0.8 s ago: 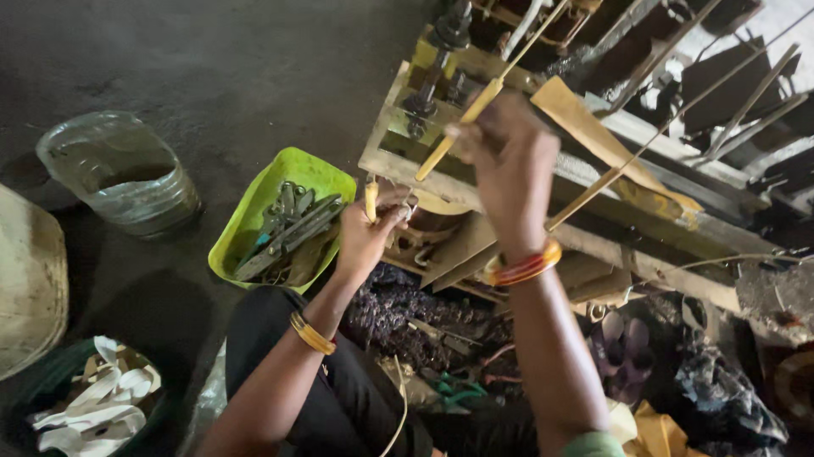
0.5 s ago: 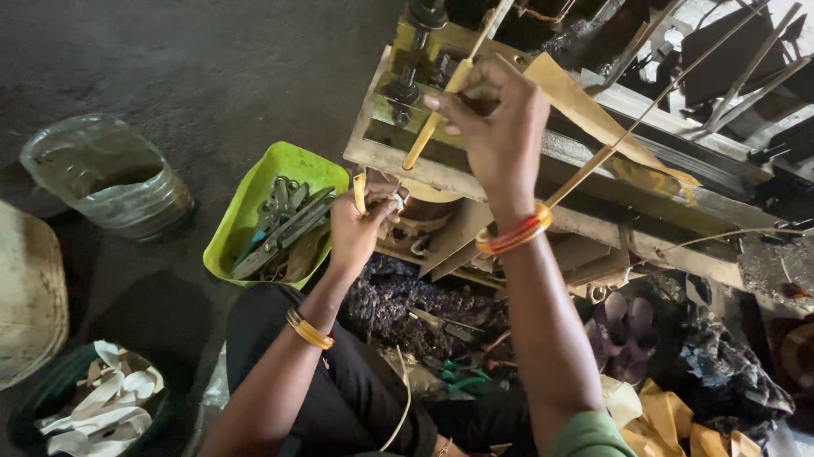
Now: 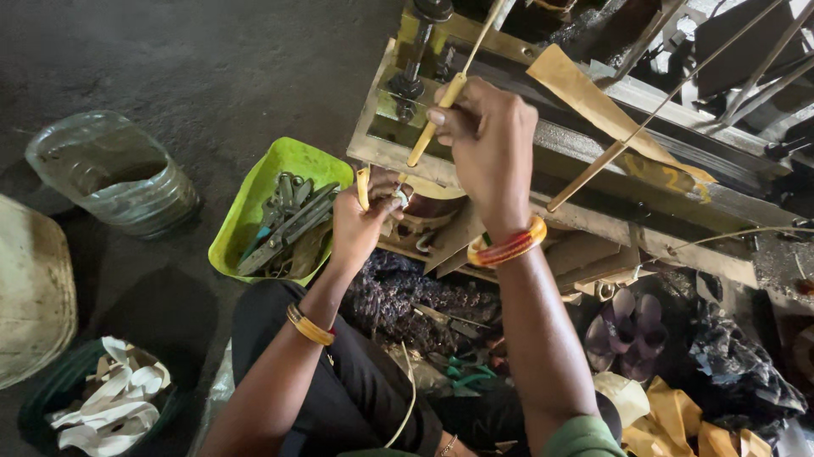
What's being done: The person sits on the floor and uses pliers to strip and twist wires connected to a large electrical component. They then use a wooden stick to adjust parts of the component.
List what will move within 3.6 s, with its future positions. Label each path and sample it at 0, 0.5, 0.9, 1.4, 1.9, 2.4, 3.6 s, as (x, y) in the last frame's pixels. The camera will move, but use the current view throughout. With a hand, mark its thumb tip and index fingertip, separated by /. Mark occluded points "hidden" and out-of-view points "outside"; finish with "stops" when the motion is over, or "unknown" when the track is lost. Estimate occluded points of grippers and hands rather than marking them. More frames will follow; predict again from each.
short yellow paper sleeve: (364, 188) (366, 186) (366, 187) (371, 190) (367, 183) (345, 170) hidden
lead wire with yellow sleeve: (438, 117) (433, 119) (435, 123) (434, 126) (434, 124) (438, 111) (447, 178)
left hand: (399, 198)/(399, 178) (404, 198)/(403, 181) (399, 197)/(403, 183) (401, 200)/(401, 187) (402, 199)/(402, 181) (371, 170)/(376, 165) unknown
right hand: (436, 108)/(442, 100) (424, 116)/(450, 124) (428, 121)/(440, 121) (426, 129)/(439, 121) (426, 138)/(423, 128) (442, 171)/(451, 151) unknown

